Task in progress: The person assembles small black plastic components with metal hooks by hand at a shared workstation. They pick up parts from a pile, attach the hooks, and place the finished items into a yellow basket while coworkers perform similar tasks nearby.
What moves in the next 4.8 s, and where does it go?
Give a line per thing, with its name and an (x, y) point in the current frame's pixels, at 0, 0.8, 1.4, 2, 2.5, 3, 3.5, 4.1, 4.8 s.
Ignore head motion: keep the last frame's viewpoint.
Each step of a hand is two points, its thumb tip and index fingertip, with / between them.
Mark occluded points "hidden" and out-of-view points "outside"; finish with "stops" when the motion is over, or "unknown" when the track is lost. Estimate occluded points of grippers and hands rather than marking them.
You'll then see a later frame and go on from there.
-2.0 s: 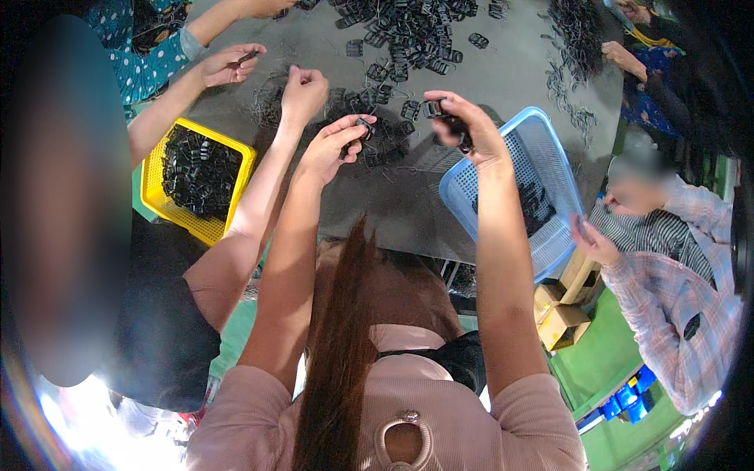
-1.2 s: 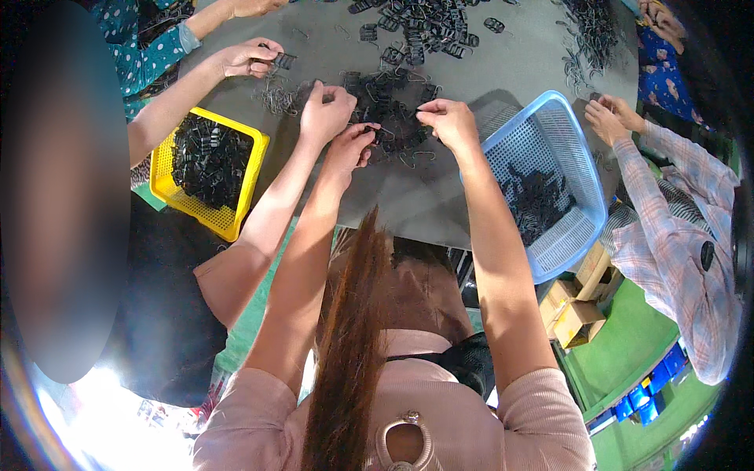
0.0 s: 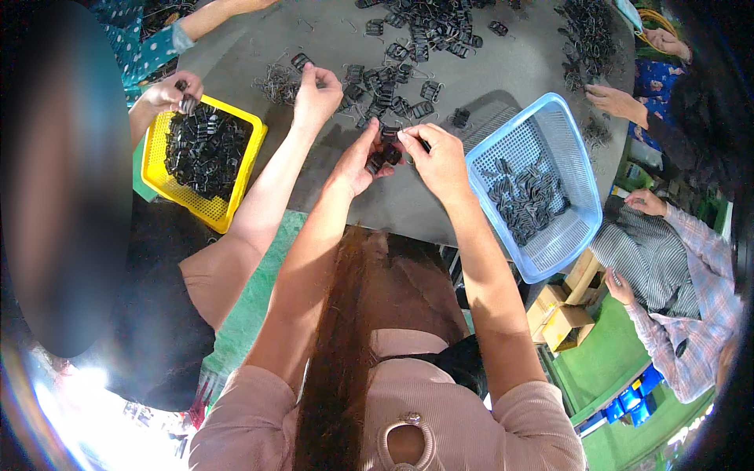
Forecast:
bunch of black plastic buckles: (382, 158) (404, 88) (404, 96) (399, 113) (381, 138) hidden hidden hidden hidden
bunch of black plastic buckles: (422, 144) (454, 91) (451, 93) (447, 96) hidden hidden hidden hidden hidden
left hand: (376, 121)/(396, 137) (418, 89)/(409, 82) (419, 89)/(417, 87) (383, 78)/(415, 87) (360, 98)/(377, 87) (245, 72)/(268, 51) (393, 112)/(382, 96) (385, 106)/(381, 96) (375, 124)/(380, 117)
right hand: (406, 139)/(409, 136) (455, 86)/(450, 88) (453, 120)/(464, 108) (420, 104)/(429, 98) (355, 134)/(360, 118) (407, 73)/(406, 62) (414, 101)/(415, 97) (417, 99)/(422, 85) (446, 94)/(445, 92)

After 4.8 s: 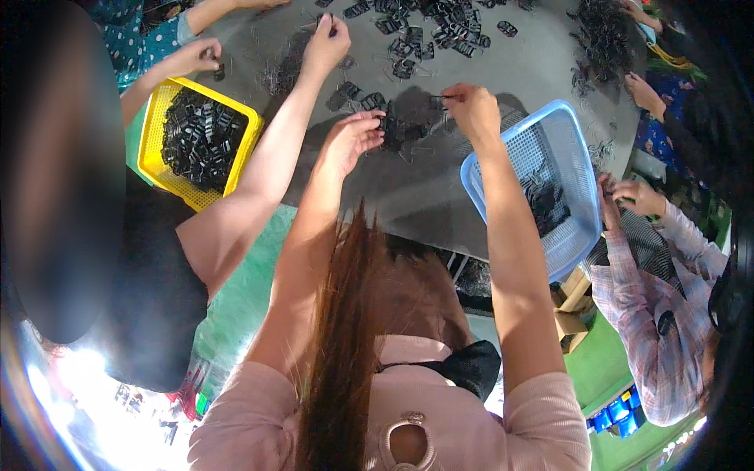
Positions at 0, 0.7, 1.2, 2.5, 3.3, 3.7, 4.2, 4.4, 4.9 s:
bunch of black plastic buckles: (383, 124) (370, 137) (375, 143) (375, 149) (360, 141) (385, 126) (382, 157) (381, 155) (390, 138)
left hand: (376, 122)/(381, 114) (356, 132)/(363, 124) (375, 130)/(383, 127) (385, 145)/(377, 140) (378, 136)/(368, 133) (396, 127)/(385, 121) (383, 145)/(391, 139) (390, 144)/(393, 141) (392, 125)/(398, 117)
right hand: (450, 95)/(449, 92) (383, 156)/(386, 153) (387, 157)/(395, 154) (396, 143)/(402, 142) (401, 90)/(411, 95) (395, 80)/(406, 86) (414, 95)/(425, 99) (422, 102)/(436, 100) (425, 101)/(433, 107)

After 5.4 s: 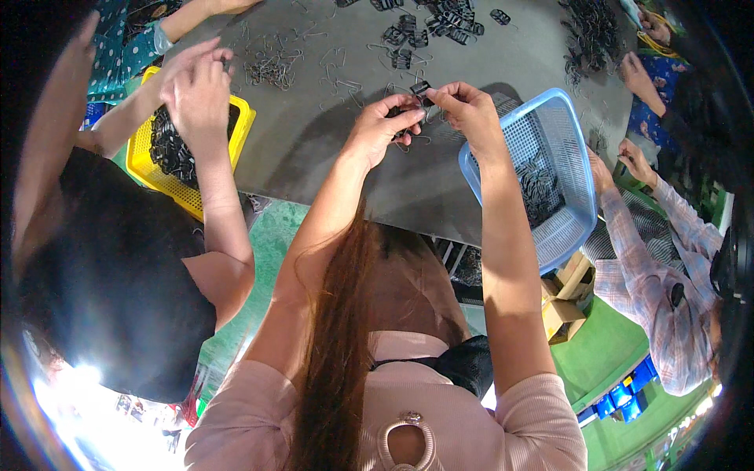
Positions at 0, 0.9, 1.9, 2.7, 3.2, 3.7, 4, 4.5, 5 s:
bunch of black plastic buckles: (398, 121) (399, 110) (356, 139) (362, 140) (428, 97) hidden hidden hidden hidden
bunch of black plastic buckles: hidden (449, 94) hidden (415, 125) (433, 98) hidden hidden hidden hidden
left hand: (420, 112)/(419, 105) (410, 104)/(405, 99) (354, 127)/(366, 117) (338, 122)/(357, 119) (436, 109)/(423, 81) (327, 33)/(329, 34) (408, 57)/(399, 43) (409, 54)/(410, 41) (438, 55)/(438, 40)
right hand: (433, 94)/(438, 101) (430, 91)/(438, 95) (413, 129)/(422, 112) (411, 110)/(403, 100) (447, 84)/(428, 74) (244, 67)/(256, 55) (437, 48)/(442, 45) (452, 60)/(449, 58) (448, 51)/(448, 38)

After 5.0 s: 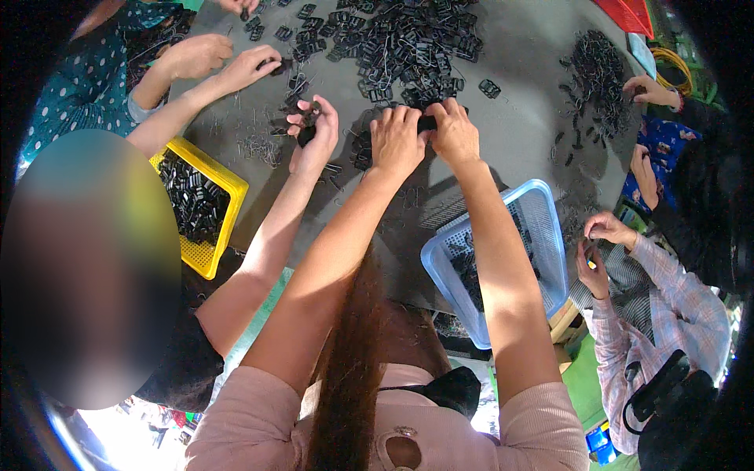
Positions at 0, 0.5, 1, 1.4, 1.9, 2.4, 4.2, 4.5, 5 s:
bunch of black plastic buckles: hidden hidden (429, 149) (445, 156) (498, 125) (499, 108) (473, 130) (417, 132) (434, 151)
bunch of black plastic buckles: hidden hidden hidden hidden hidden hidden (404, 127) (348, 169) (346, 197)
left hand: (417, 133)/(417, 117) (402, 160)/(403, 151) (371, 148)/(368, 138) (376, 153)/(378, 144) (444, 104)/(447, 92) (443, 90)/(441, 90) (412, 131)/(398, 124) (361, 148)/(353, 152) (344, 185)/(352, 181)
right hand: (429, 127)/(430, 112) (432, 144)/(421, 117) (428, 142)/(429, 143) (444, 150)/(447, 147) (489, 103)/(487, 107) (500, 99)/(497, 101) (487, 109)/(472, 108) (402, 123)/(405, 122) (416, 136)/(420, 142)

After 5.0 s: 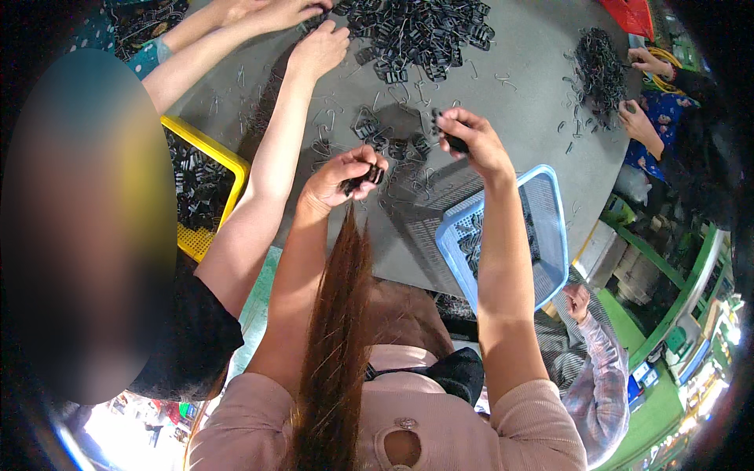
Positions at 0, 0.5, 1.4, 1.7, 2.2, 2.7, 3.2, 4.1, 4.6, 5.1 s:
bunch of black plastic buckles: (452, 137) (466, 149) (491, 156) (483, 162) (478, 144) (468, 147) (460, 150) (420, 153) hidden hidden
bunch of black plastic buckles: (363, 178) (382, 171) hidden hidden (373, 156) (355, 168) (366, 136) (415, 151) hidden hidden
left hand: (362, 166)/(369, 162) (402, 152)/(402, 157) (424, 146)/(409, 132) (418, 137)/(413, 138) (371, 140)/(379, 137) (364, 148)/(365, 144) (378, 130)/(371, 126) (433, 164)/(434, 143) (276, 255)/(276, 238) (349, 159)/(357, 152)
right hand: (436, 120)/(438, 126) (457, 138)/(455, 133) (509, 138)/(488, 136) (502, 146)/(486, 139) (480, 127)/(478, 122) (403, 96)/(423, 89) (438, 137)/(445, 140) (436, 123)/(420, 107) (229, 137)/(226, 136) (378, 139)/(398, 138)

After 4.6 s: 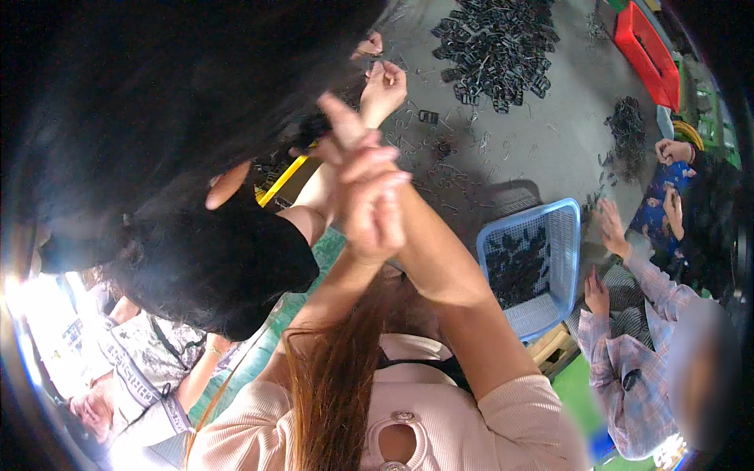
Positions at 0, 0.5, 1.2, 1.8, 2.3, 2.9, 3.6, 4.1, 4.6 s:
small bunch of black plastic buckles: hidden hidden (441, 163) (429, 164) (437, 162) (441, 145) hidden hidden hidden
clump of black buckles and hooks: hidden hidden hidden hidden hidden (493, 82) (503, 85) (487, 101) (523, 124)
left hand: (388, 184)/(394, 168) (426, 151)/(435, 145) (447, 163)/(449, 161) (425, 155)/(432, 158) (430, 151)/(439, 154) (438, 139)/(443, 137) (401, 105)/(414, 103) (454, 177)/(468, 151) (418, 175)/(429, 159)
right hand: (322, 101)/(312, 103) (439, 150)/(455, 153) (511, 147)/(516, 145) (452, 147)/(448, 135) (454, 166)/(446, 164) (456, 178)/(459, 158) (490, 110)/(508, 83) (488, 129)/(491, 106) (506, 133)/(506, 126)

